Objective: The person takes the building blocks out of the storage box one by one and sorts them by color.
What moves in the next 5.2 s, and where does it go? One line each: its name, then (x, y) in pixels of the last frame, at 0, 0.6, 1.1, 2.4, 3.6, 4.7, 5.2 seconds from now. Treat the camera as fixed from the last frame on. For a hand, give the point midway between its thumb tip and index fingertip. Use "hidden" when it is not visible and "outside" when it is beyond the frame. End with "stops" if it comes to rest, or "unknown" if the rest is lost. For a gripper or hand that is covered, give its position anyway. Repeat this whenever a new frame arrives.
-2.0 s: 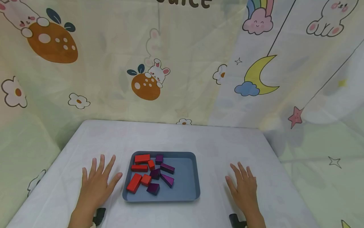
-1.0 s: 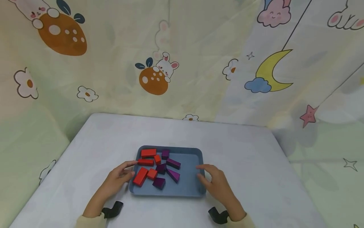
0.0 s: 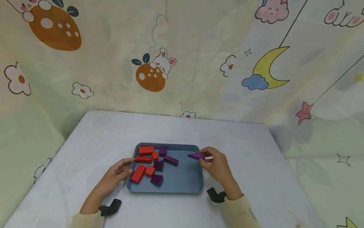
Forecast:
purple tapered wedge block: (197, 156) (211, 151) stops
long purple block: (171, 160) (171, 160) (171, 160) (170, 160) (225, 147) (227, 151) (227, 151)
right hand: (201, 158) (216, 152) (217, 150) (174, 163) (229, 149) (226, 141) (191, 145)

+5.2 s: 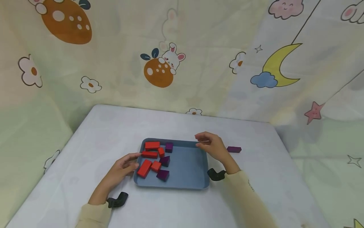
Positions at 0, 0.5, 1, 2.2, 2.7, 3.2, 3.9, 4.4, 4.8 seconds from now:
purple trapezoid block: (165, 161) (165, 161) (166, 159) (233, 139) (248, 144) (246, 148) stops
right hand: (198, 141) (173, 155) (168, 160) (238, 138) (254, 142) (252, 144) (224, 140) (185, 157) (167, 171)

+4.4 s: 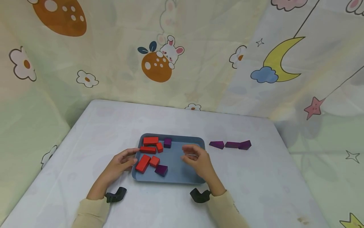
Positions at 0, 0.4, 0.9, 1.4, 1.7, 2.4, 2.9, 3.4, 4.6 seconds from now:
purple trapezoid block: (162, 170) (162, 170) (165, 166) (193, 148) (216, 141) (258, 137) (256, 145) stops
right hand: (183, 153) (164, 167) (169, 166) (198, 146) (223, 138) (265, 134) (262, 142) (264, 137) (190, 134)

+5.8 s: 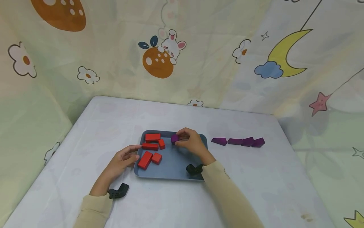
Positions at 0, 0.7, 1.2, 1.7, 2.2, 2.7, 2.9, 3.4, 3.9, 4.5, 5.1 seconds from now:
purple cube block: (175, 139) (219, 133) (256, 133) (271, 137) (269, 143) stops
right hand: (177, 140) (222, 132) (260, 132) (275, 136) (272, 143) (276, 137) (270, 132) (232, 132) (195, 141) (165, 153) (157, 159)

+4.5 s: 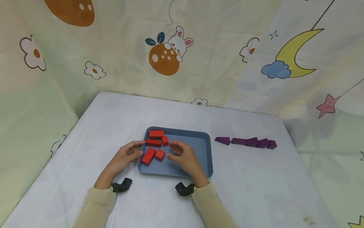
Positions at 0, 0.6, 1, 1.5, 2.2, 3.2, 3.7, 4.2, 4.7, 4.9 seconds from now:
red cube block: (160, 155) (160, 155) (170, 150) (201, 145) (224, 149) stops
small red block: (165, 141) (165, 141) (165, 141) (165, 141) (165, 141) (165, 141) (165, 141) (165, 141) (169, 140) (174, 138)
right hand: (168, 150) (160, 156) (171, 151) (204, 146) (227, 148) (211, 139) (181, 141) (168, 140) (169, 140) (174, 139)

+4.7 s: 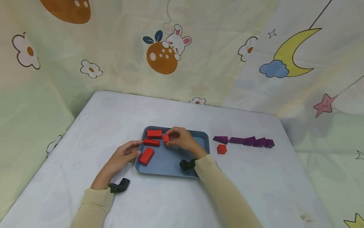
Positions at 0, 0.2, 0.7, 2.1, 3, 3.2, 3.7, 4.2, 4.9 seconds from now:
small red block: (167, 139) (172, 138) (195, 137) (233, 149) hidden hidden (232, 149) stops
long thin red block: (151, 142) (151, 142) (151, 142) (151, 142) (151, 142) (151, 142) (151, 142) (151, 142) (160, 139)
right hand: (167, 140) (172, 139) (195, 138) (235, 149) (225, 141) (211, 138) (176, 139) (159, 142) (166, 137)

